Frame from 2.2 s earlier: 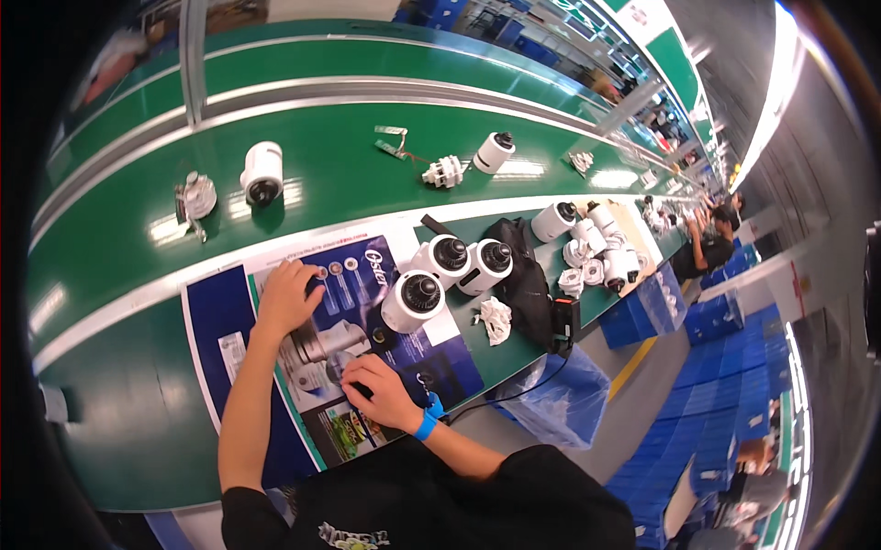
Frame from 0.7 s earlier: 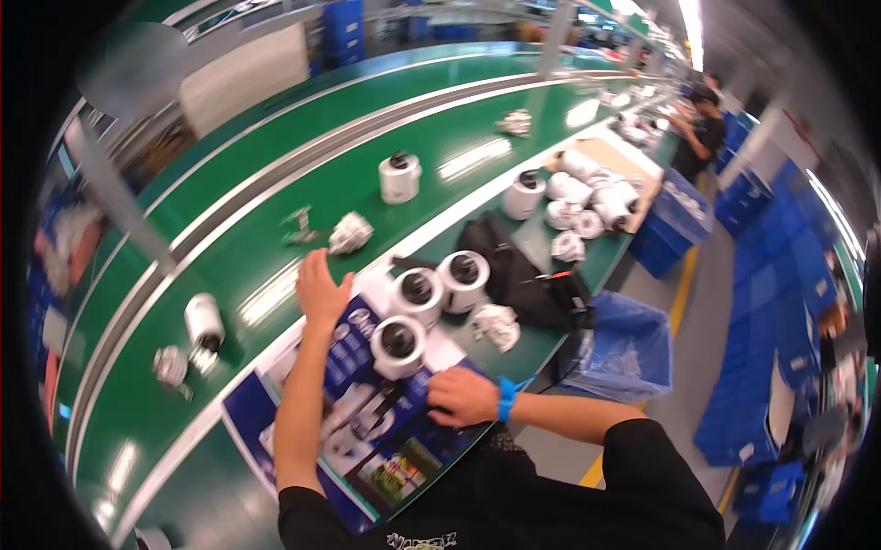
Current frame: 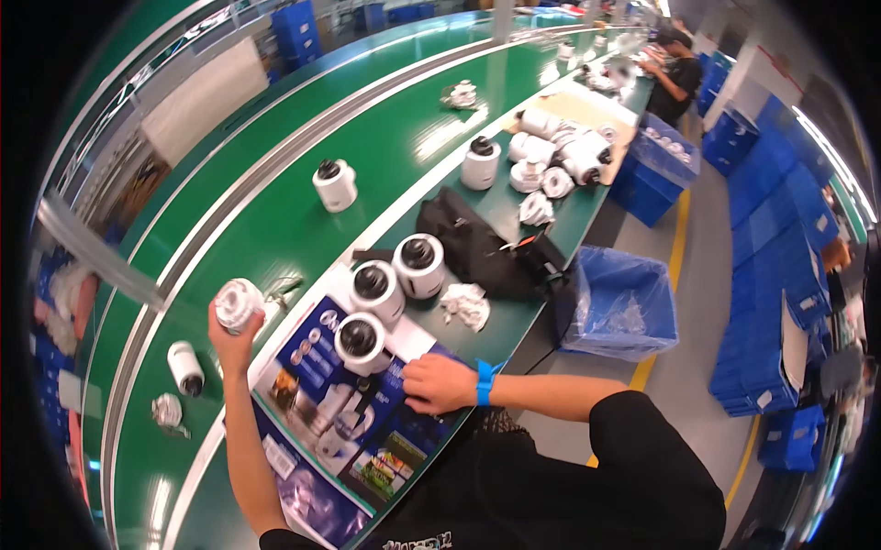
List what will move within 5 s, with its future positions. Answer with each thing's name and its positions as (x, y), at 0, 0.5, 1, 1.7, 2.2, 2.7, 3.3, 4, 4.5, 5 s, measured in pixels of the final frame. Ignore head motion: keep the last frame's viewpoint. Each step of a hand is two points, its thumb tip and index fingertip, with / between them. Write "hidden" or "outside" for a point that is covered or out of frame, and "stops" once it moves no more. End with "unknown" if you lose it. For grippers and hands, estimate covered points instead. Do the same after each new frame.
white motor assembly with wired circuit boards: (238, 305) (341, 398) (345, 411) (345, 411) (345, 411) (345, 411) (356, 425) (363, 432) (373, 421) (373, 414)
white cylindrical housing with black cap: (335, 186) (335, 186) (314, 205) (202, 422) (224, 456) (237, 457) (271, 464) (275, 473) (285, 474) (285, 474)
left hand: (260, 313)/(229, 291) (362, 413)/(329, 365) (324, 215)/(299, 183) (228, 414)/(218, 386) (279, 430)/(243, 408) (289, 434)/(248, 408) (321, 443)/(274, 412) (322, 454)/(282, 421) (328, 460)/(292, 421) (325, 459)/(292, 422)
right hand: (411, 404)/(417, 391) (414, 394)/(418, 384) (416, 406)/(425, 396) (426, 394)/(420, 394) (277, 338)/(276, 326) (289, 358)/(278, 354) (327, 419)/(317, 424) (315, 412)/(313, 410) (310, 415)/(300, 416) (315, 369)/(304, 359)

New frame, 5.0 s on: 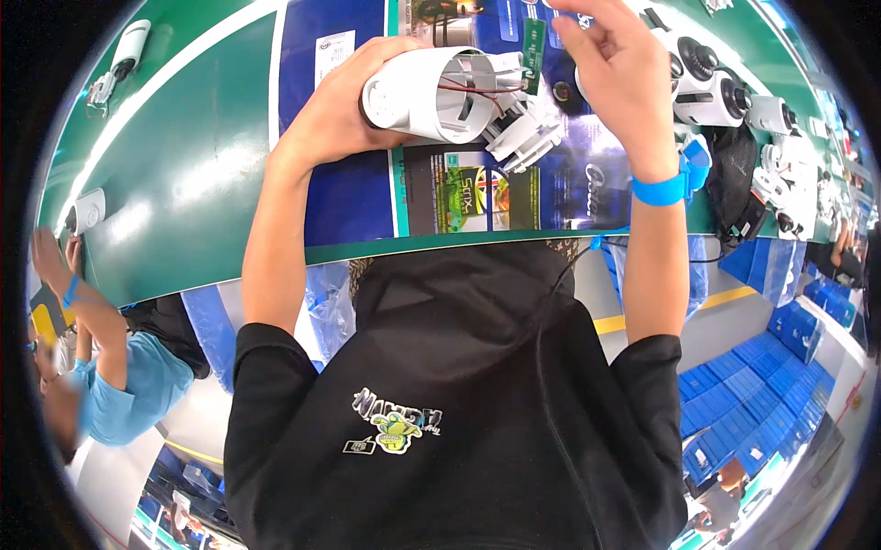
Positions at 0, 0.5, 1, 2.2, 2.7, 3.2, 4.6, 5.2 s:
white motor assembly with wired circuit boards: (524, 132) (512, 137) (519, 128) (515, 91) (510, 68) (522, 110) (514, 95) (528, 82)
white cylindrical housing with black cap: (429, 95) (424, 96) (420, 92) (426, 103) (427, 92) (417, 86) (419, 77) (426, 81)
left hand: (400, 128)/(426, 47) (389, 131)/(418, 49) (413, 130)/(401, 52) (410, 115)/(434, 48) (408, 125)/(435, 46) (392, 115)/(415, 34) (398, 122)/(418, 30) (405, 105)/(423, 34)
right hand: (562, 29)/(558, 8) (569, 56)/(564, 40) (490, 181)/(534, 180) (479, 167)/(483, 155) (466, 120)/(459, 118) (491, 57)/(480, 8) (445, 2)/outside (530, 118)/(538, 72)

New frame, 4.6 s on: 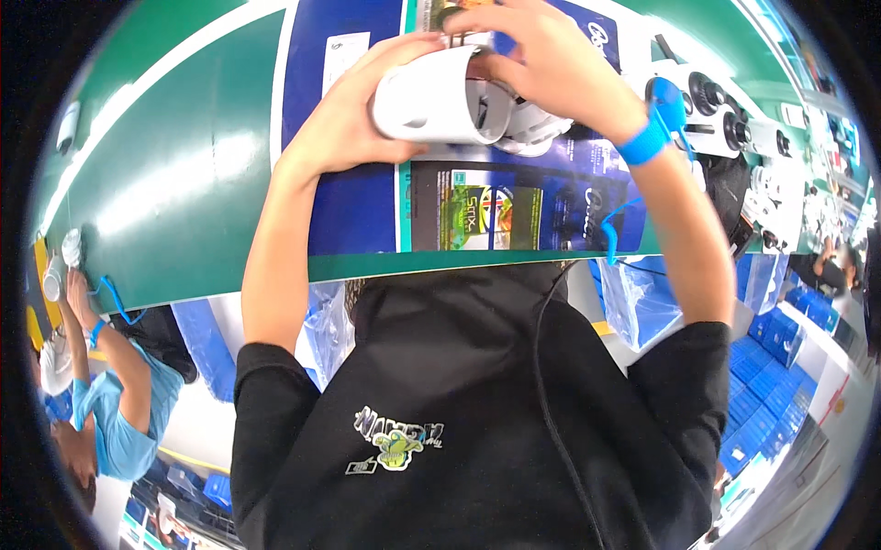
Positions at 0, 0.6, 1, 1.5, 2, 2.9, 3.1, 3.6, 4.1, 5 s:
white motor assembly with wired circuit boards: (533, 124) (555, 112) (541, 113) (489, 114) (472, 126) (479, 145) (473, 139) (516, 71) outside hidden
white cylindrical housing with black cap: (439, 96) (487, 112) (512, 110) (541, 155) (587, 172) (549, 163) (552, 160) (634, 141) outside hidden
left hand: (413, 140)/(442, 47) (419, 123)/(451, 54) (439, 99)/(457, 64) (452, 209)/(446, 80) (523, 175)/(544, 87) (524, 211)/(554, 129) (521, 212)/(548, 70) (539, 140)/(547, 58) outside outside
right hand: (484, 26)/(468, 20) (547, 148)/(568, 111) (517, 127)/(548, 76) (450, 229)/(496, 86) (435, 185)/(497, 90) (435, 192)/(500, 94) (428, 191)/(490, 92) (439, 145)/(538, 69) (505, 185)/(523, 146) (538, 167)/(545, 146)

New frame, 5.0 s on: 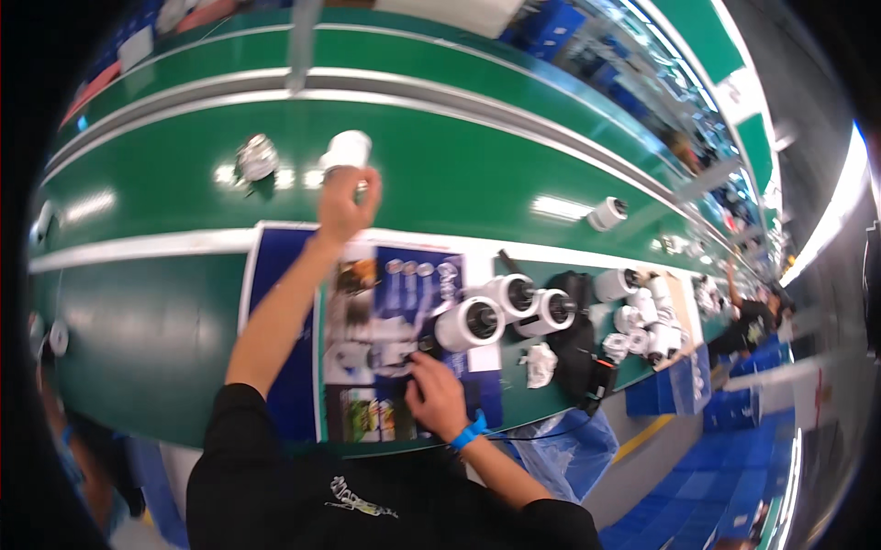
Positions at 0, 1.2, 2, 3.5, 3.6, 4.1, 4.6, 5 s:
left hand: (372, 183)/(371, 178) (360, 284)/(360, 268) (353, 284)/(353, 269) unknown
right hand: (413, 383)/(413, 367) (348, 334)/(349, 332) (349, 324)/(350, 322) (373, 322)/(372, 318) (366, 322)/(366, 318) (368, 322)/(366, 318) (371, 317)/(370, 312) (368, 335)/(366, 330)

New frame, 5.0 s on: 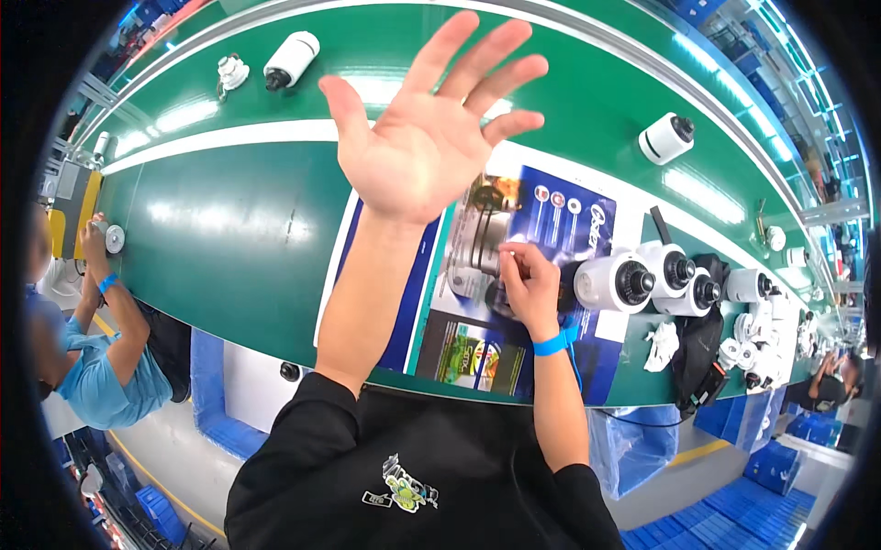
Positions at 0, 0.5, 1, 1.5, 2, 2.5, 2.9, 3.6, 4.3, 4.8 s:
white cylindrical housing with black cap: (666, 139) (666, 139) (666, 139) (666, 139) (666, 139) (666, 139) (587, 87) (483, 187) (524, 197) (504, 184)
left hand: (308, 78)/(468, 16) (504, 146)/(505, 146) (510, 183)/(506, 179) (482, 161)/(478, 156) (491, 167)/(489, 164) (501, 168)/(498, 155) (571, 104)/(576, 62) (450, 131)/(477, 144) (498, 193)/(512, 169) (457, 150)/(494, 158)
right hand: (502, 255)/(501, 249) (508, 248)/(508, 243) (496, 259)/(497, 254) (470, 239)/(471, 235) (475, 248)/(478, 244) (480, 253)/(484, 245) (467, 253)/(471, 254) (482, 236)/(492, 217) (488, 245)/(536, 199) (510, 239)/(565, 210)

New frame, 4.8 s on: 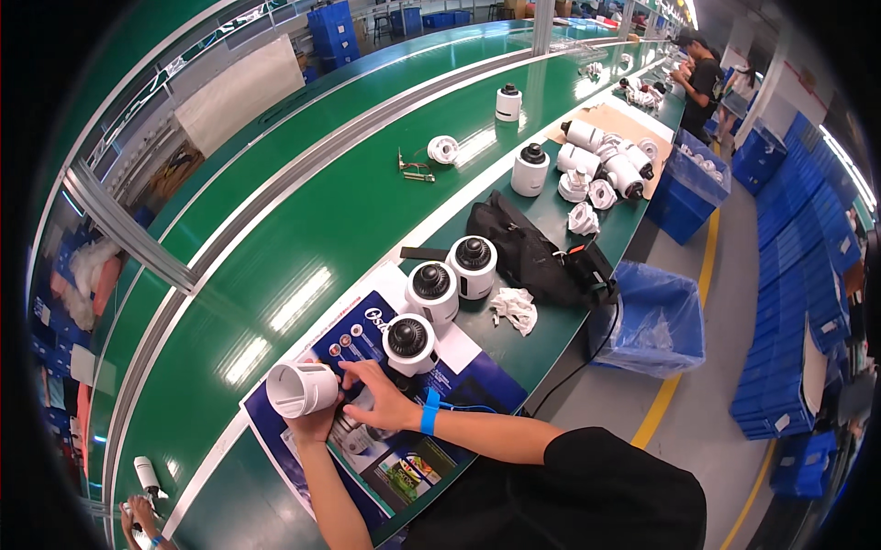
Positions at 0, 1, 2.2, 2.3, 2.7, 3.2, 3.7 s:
white cylindrical housing with black cap: (301, 389) (304, 393) (310, 396) (307, 395) (293, 388) (281, 402) (290, 412)
white motor assembly with wired circuit boards: (442, 150) (442, 150) (442, 150) (442, 150) (442, 150) (442, 150) (382, 185)
left hand: (281, 387)/(304, 364) (295, 381)/(314, 357) (303, 379)/(324, 357) (299, 384)/(318, 363) (282, 385)/(295, 359) (319, 378)/(293, 358) (335, 373)/(303, 352)
right hand: (349, 400)/(342, 356) (364, 397)/(357, 356) (365, 399)/(356, 354) (361, 404)/(348, 367) (361, 414)/(344, 371) (324, 189)/(330, 158) (367, 223)/(354, 188)

